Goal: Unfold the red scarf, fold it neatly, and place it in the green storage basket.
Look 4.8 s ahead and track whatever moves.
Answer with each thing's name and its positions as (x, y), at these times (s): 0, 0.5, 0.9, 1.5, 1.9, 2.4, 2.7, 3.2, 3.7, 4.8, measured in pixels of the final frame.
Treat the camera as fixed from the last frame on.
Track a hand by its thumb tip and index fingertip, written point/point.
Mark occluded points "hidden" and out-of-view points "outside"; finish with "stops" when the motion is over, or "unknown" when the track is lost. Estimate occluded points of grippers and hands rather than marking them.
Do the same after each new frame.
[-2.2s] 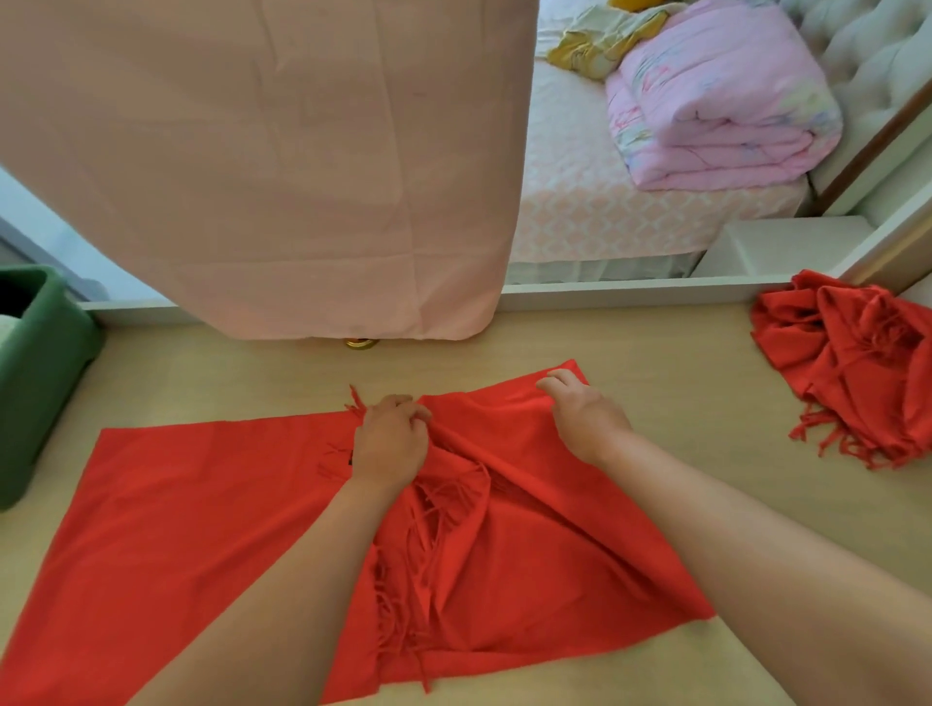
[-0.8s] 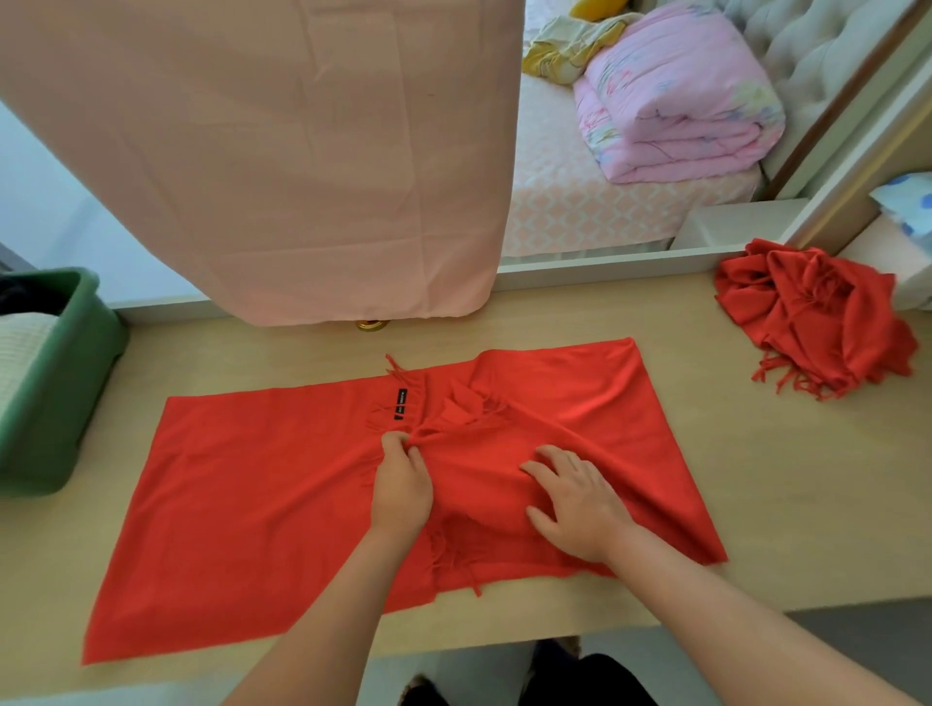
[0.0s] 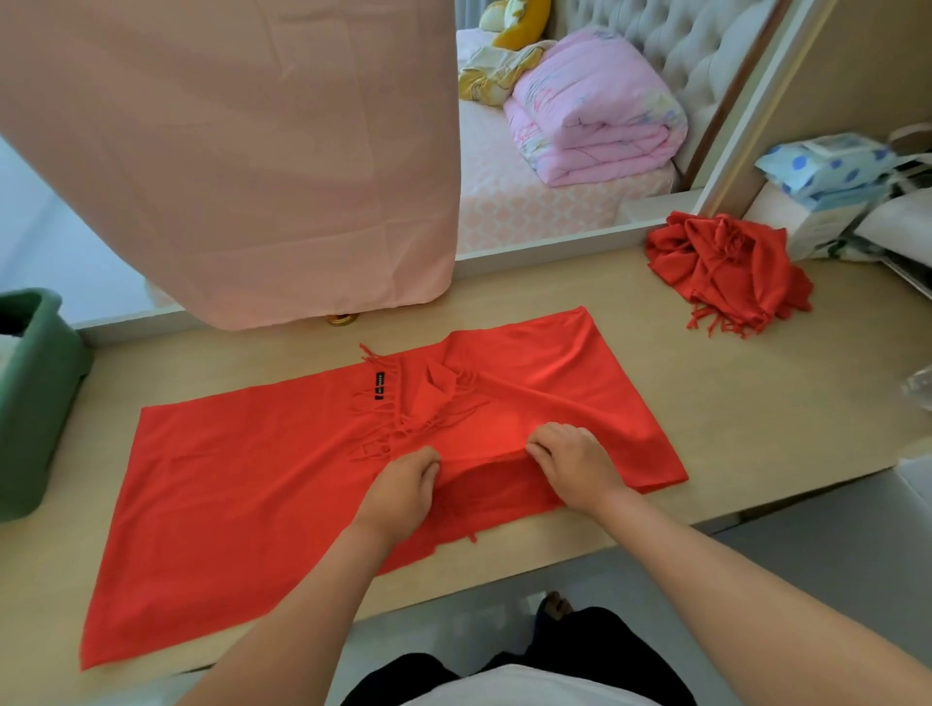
red fringed scarf: (386, 459) (379, 452) (382, 456) (400, 459) (398, 452) (360, 458) (369, 454) (410, 448) (418, 435) (324, 479)
left hand: (434, 466)/(437, 474) (455, 430)/(444, 441) (443, 397)/(440, 380) (434, 394)/(439, 380) (398, 394)/(403, 372) (429, 440)/(426, 407) (495, 471)/(489, 425) (620, 465)/(619, 425) (598, 403)/(634, 393) (346, 414)/(358, 405)
right hand: (529, 444)/(531, 452) (537, 428)/(538, 434) (508, 379)/(496, 355) (464, 379)/(447, 350) (456, 377)/(450, 347) (493, 431)/(494, 393) (602, 466)/(609, 424) (666, 443)/(678, 441) (643, 437)/(647, 433) (426, 400)/(415, 391)

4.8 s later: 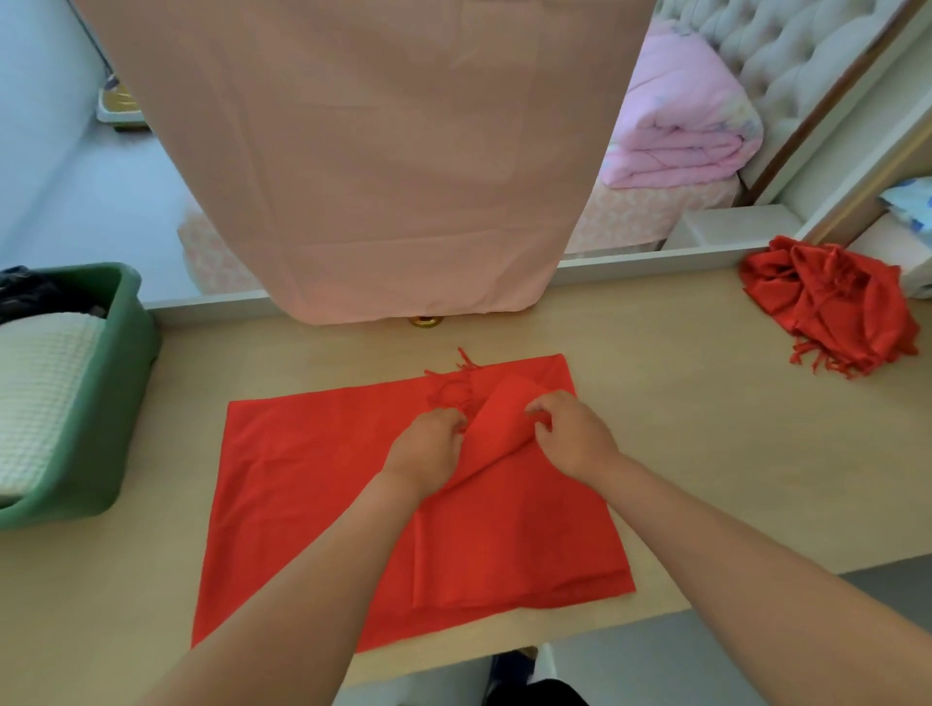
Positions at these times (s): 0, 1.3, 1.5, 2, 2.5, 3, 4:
red fringed scarf: (430, 502) (405, 494) (414, 506) (412, 512) (419, 510) (415, 518) (371, 550)
left hand: (454, 434)/(462, 423) (424, 492)/(399, 504) (406, 497)/(408, 506) (426, 566)/(403, 558) (483, 584)/(473, 525) (353, 591)/(377, 554) (248, 558)/(256, 539)
right hand: (541, 426)/(527, 414) (485, 489)/(472, 442) (486, 547)/(473, 481) (567, 587)/(526, 514) (610, 580)/(594, 568) (477, 572)/(457, 555) (331, 571)/(334, 537)

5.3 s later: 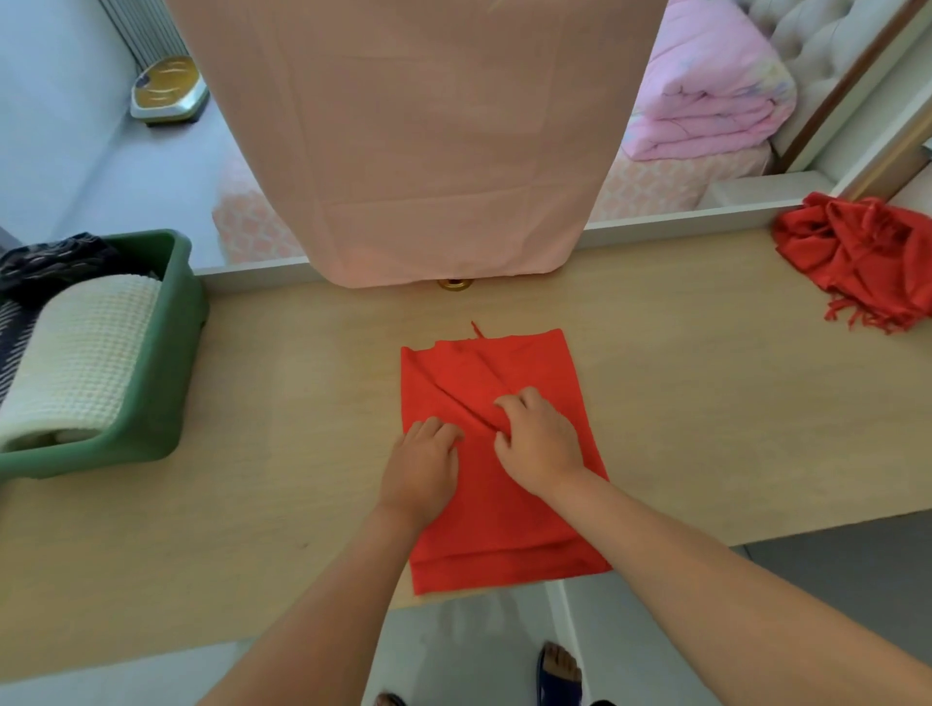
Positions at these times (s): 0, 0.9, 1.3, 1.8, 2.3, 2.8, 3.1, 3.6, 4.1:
red fringed scarf: (488, 466) (516, 452) (516, 446) (499, 457) (480, 486) (464, 490) (464, 486) (473, 459) (468, 463)
left hand: (451, 449)/(457, 441) (488, 426)/(461, 373) (499, 452)/(496, 410) (474, 462)/(453, 453) (432, 592)/(430, 489) (386, 575)/(393, 570) (372, 470)/(369, 484) (463, 464)/(461, 434) (424, 482)/(430, 443)
right hand: (501, 434)/(499, 402) (569, 362)/(576, 342) (543, 460)/(545, 424) (568, 444)/(554, 412) (523, 603)/(514, 491) (545, 556)/(528, 534) (559, 460)/(560, 465) (526, 416)/(511, 396) (525, 464)/(505, 421)

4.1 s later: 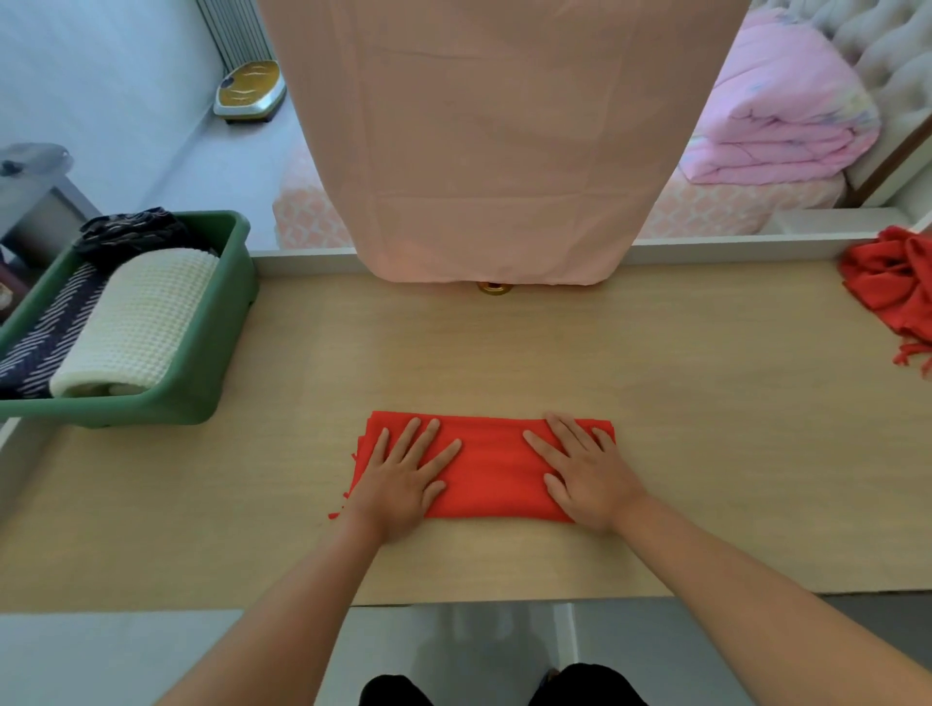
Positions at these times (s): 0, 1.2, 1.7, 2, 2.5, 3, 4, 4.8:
red fringed scarf: (488, 466) (485, 476) (473, 464) (468, 454) (470, 454) (481, 465) (467, 451) (99, 324)
left hand: (441, 479)/(451, 440) (464, 572)/(468, 557) (463, 489)/(470, 470) (459, 494)/(462, 460) (467, 549)/(458, 457) (448, 449)/(440, 447) (453, 443)/(448, 418) (41, 301)/(2, 246)
right hand: (546, 473)/(530, 428) (522, 590)/(503, 551) (504, 463)/(518, 423) (495, 516)/(476, 468) (512, 515)/(485, 449) (514, 442)/(519, 411) (488, 448)/(464, 368) (129, 289)/(110, 270)

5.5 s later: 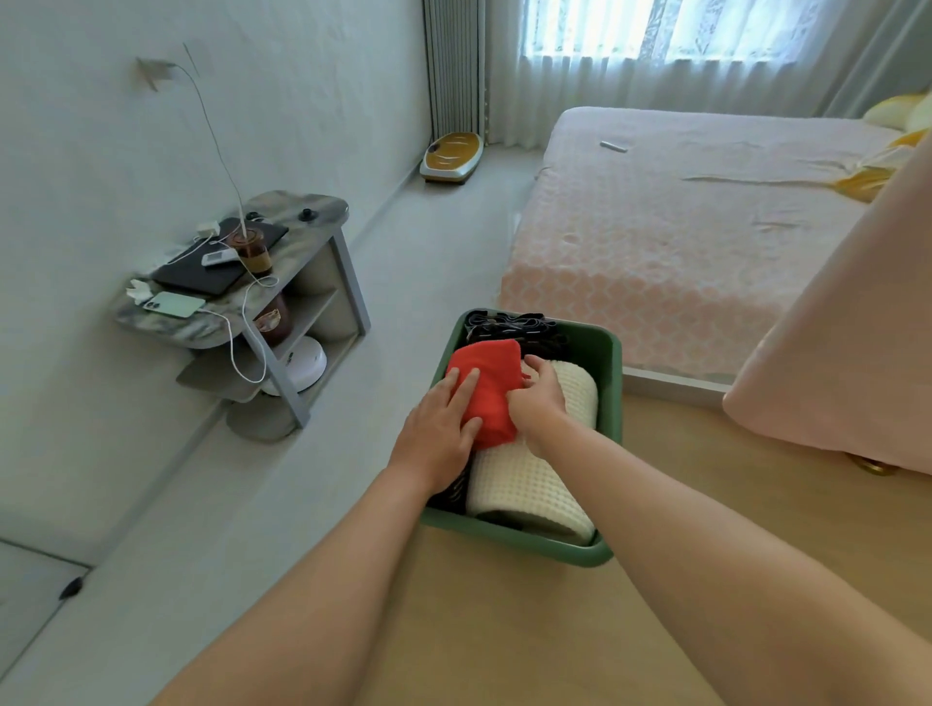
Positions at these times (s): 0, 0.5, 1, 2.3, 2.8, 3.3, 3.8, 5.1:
left hand: (479, 416)/(473, 366) (480, 407)/(488, 346) (480, 391)/(475, 353) outside outside outside outside outside
right hand: (518, 397)/(527, 356) (518, 393)/(511, 351) (494, 399)/(505, 353) outside outside outside outside outside

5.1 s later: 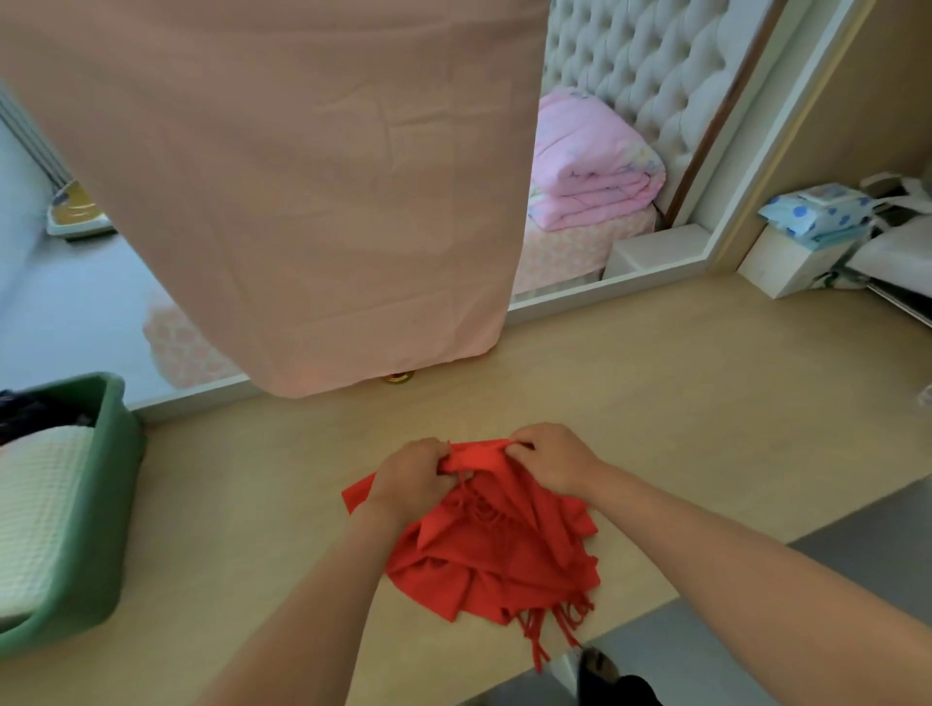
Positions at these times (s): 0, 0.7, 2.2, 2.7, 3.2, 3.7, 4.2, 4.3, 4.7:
red fringed scarf: (488, 531) (512, 501) (467, 476) (421, 459) (410, 462) (396, 498) (400, 489) (410, 492) (418, 480)
left hand: (464, 473)/(450, 473) (477, 437)/(482, 405) (444, 553)/(431, 520) (309, 493)/(313, 491) (372, 547)/(370, 507) (330, 508)/(334, 505) (555, 451)/(539, 434) (580, 469)/(559, 440) (525, 435)/(536, 429)
right hand: (509, 449)/(511, 461) (594, 367)/(586, 330) (488, 486)/(461, 472) (540, 395)/(537, 398) (475, 489)/(460, 490) (423, 516)/(411, 517) (588, 431)/(574, 428) (592, 447)/(576, 432) (612, 424)/(594, 427)

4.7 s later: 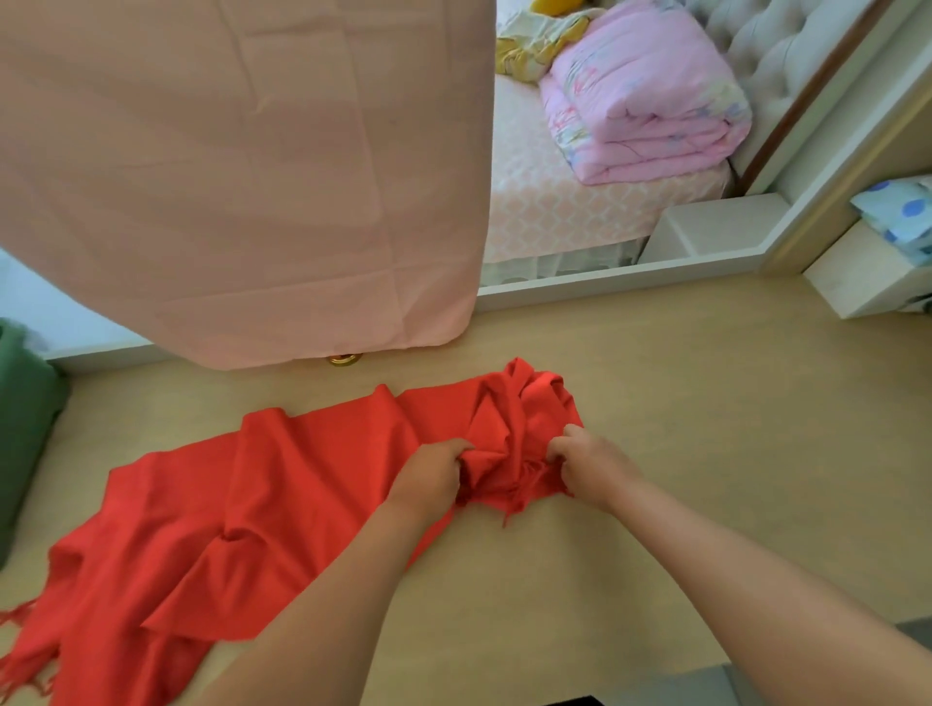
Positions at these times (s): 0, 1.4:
red fringed scarf: (299, 509) (330, 518)
left hand: (452, 465)/(474, 455) (498, 523)/(523, 539)
right hand: (570, 464)/(550, 462) (573, 518)/(594, 544)

